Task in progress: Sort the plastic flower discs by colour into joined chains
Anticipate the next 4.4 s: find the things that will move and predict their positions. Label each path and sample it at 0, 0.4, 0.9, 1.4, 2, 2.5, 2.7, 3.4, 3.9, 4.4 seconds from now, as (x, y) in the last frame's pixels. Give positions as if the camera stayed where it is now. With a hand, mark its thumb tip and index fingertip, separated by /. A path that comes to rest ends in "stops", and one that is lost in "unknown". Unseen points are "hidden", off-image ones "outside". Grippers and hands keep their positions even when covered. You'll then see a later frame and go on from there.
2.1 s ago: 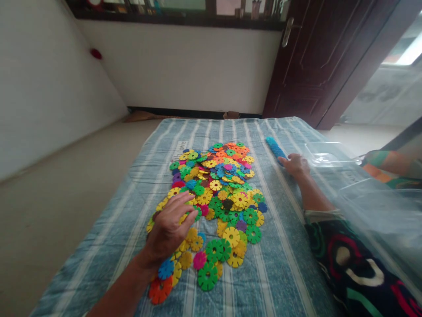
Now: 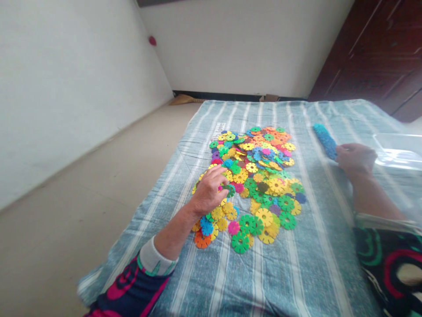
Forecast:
left hand: (225, 190)/(227, 188) (223, 185)/(219, 189) (221, 181)/(219, 187) (219, 178)/(218, 185) (218, 178)/(218, 184) (219, 177)/(219, 178) (225, 182)/(224, 173) (225, 182)/(225, 173) (220, 223)/(218, 188) (226, 224)/(223, 190)
right hand: (338, 149)/(337, 150) (339, 150)/(335, 151) (337, 149)/(335, 150) (336, 149)/(334, 150) (335, 150)/(332, 148) (286, 153)/(283, 154) (260, 168)/(260, 166) (249, 185)/(249, 178) (248, 259)/(233, 227) (243, 227)/(238, 208)

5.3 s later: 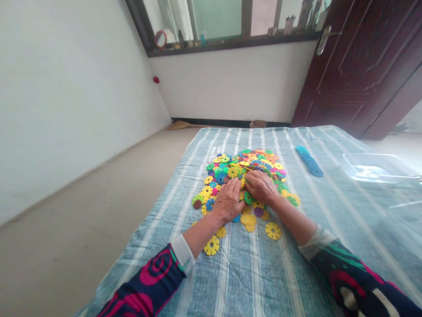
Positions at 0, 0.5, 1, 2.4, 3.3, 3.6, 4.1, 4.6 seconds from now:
dark blue flower disc: hidden hidden (214, 205) (244, 181) (251, 175) (307, 157) (315, 168) (311, 162)
left hand: (245, 201)/(243, 183) (244, 199)/(245, 192) (211, 209)/(214, 205) (244, 179)/(241, 182) (249, 180)/(250, 174) (248, 178)/(245, 176) (248, 180)/(246, 180) (247, 181)/(247, 182)
right hand: (245, 182)/(245, 185) (269, 178)/(272, 174) (264, 173)/(267, 169) (252, 179)/(251, 185) (251, 176)/(248, 178) (310, 157)/(304, 157) (322, 165)/(320, 162) (305, 164)/(315, 166)

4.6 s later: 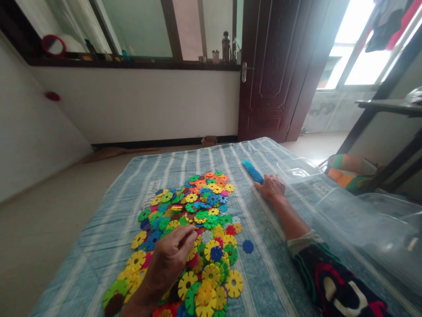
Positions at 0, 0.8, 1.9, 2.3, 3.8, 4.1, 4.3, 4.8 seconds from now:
dark blue flower disc: (260, 180) (259, 181) (265, 189) stops
yellow flower disc: (229, 188) (229, 188) (229, 189) (212, 186) (216, 190) (216, 190) (215, 191) (234, 169)
left hand: (196, 234)/(198, 232) (190, 232)/(192, 231) (136, 228)/(137, 229) (138, 229)/(139, 229) stops
right hand: (256, 183)/(264, 182) (256, 182)/(262, 180) (229, 192)/(225, 187) (216, 190)/(207, 184) (223, 191)/(215, 186) (221, 195)/(212, 188) (221, 195)/(213, 192) (235, 172)/(230, 165)

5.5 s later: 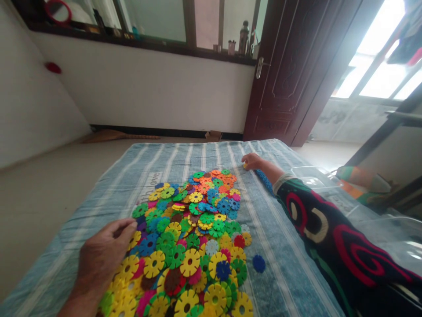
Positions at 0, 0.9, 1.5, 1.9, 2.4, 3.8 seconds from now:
orange flower disc: hidden (206, 184) (201, 192) (205, 198) (207, 223) (211, 218)
yellow flower disc: hidden hidden hidden (190, 202) (190, 202) (191, 193)
right hand: (248, 169)/(242, 163) (209, 188)/(200, 185) (206, 202)/(198, 192) (207, 205)/(202, 201) (211, 227)/(213, 229) (190, 194)/(187, 186)

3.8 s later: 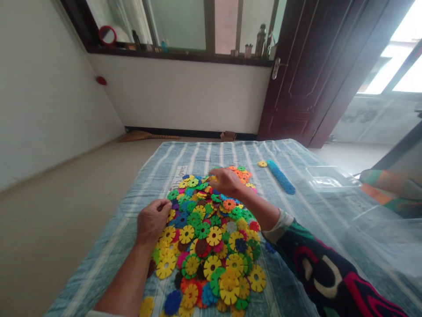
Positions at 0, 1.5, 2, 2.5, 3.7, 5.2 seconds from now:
yellow flower disc: (213, 180) (247, 182) (250, 182) (260, 166) (261, 162) (268, 166)
right hand: (212, 182)/(209, 175) (251, 187)/(248, 186) (252, 186)/(250, 186) (259, 170)/(256, 166) (264, 166)/(256, 162) (239, 208)/(236, 197)

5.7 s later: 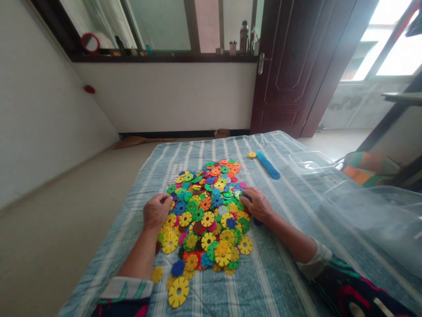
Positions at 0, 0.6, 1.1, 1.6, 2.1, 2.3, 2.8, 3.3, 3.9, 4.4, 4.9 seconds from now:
yellow flower disc: hidden hidden hidden hidden (170, 216) (198, 221) (221, 229) (229, 223) (234, 207) (248, 183) (252, 154)
left hand: (171, 198)/(171, 199) (176, 198)/(177, 199) (174, 209)/(169, 214) (174, 231)/(167, 227) (175, 224)/(168, 228) (202, 225)/(190, 233) (214, 234)/(207, 239) (169, 238)/(164, 232) (175, 227)/(169, 228) (182, 200)/(177, 205) (170, 195)/(166, 196)
right hand: (240, 197)/(238, 194) (241, 201)/(238, 197) (226, 248)/(217, 243) (227, 242)/(225, 243) (228, 234)/(223, 237) (226, 235)/(218, 226) (226, 236)/(217, 224) (229, 227)/(223, 216) (234, 211)/(230, 201) (251, 183)/(249, 182) (258, 153)/(254, 153)

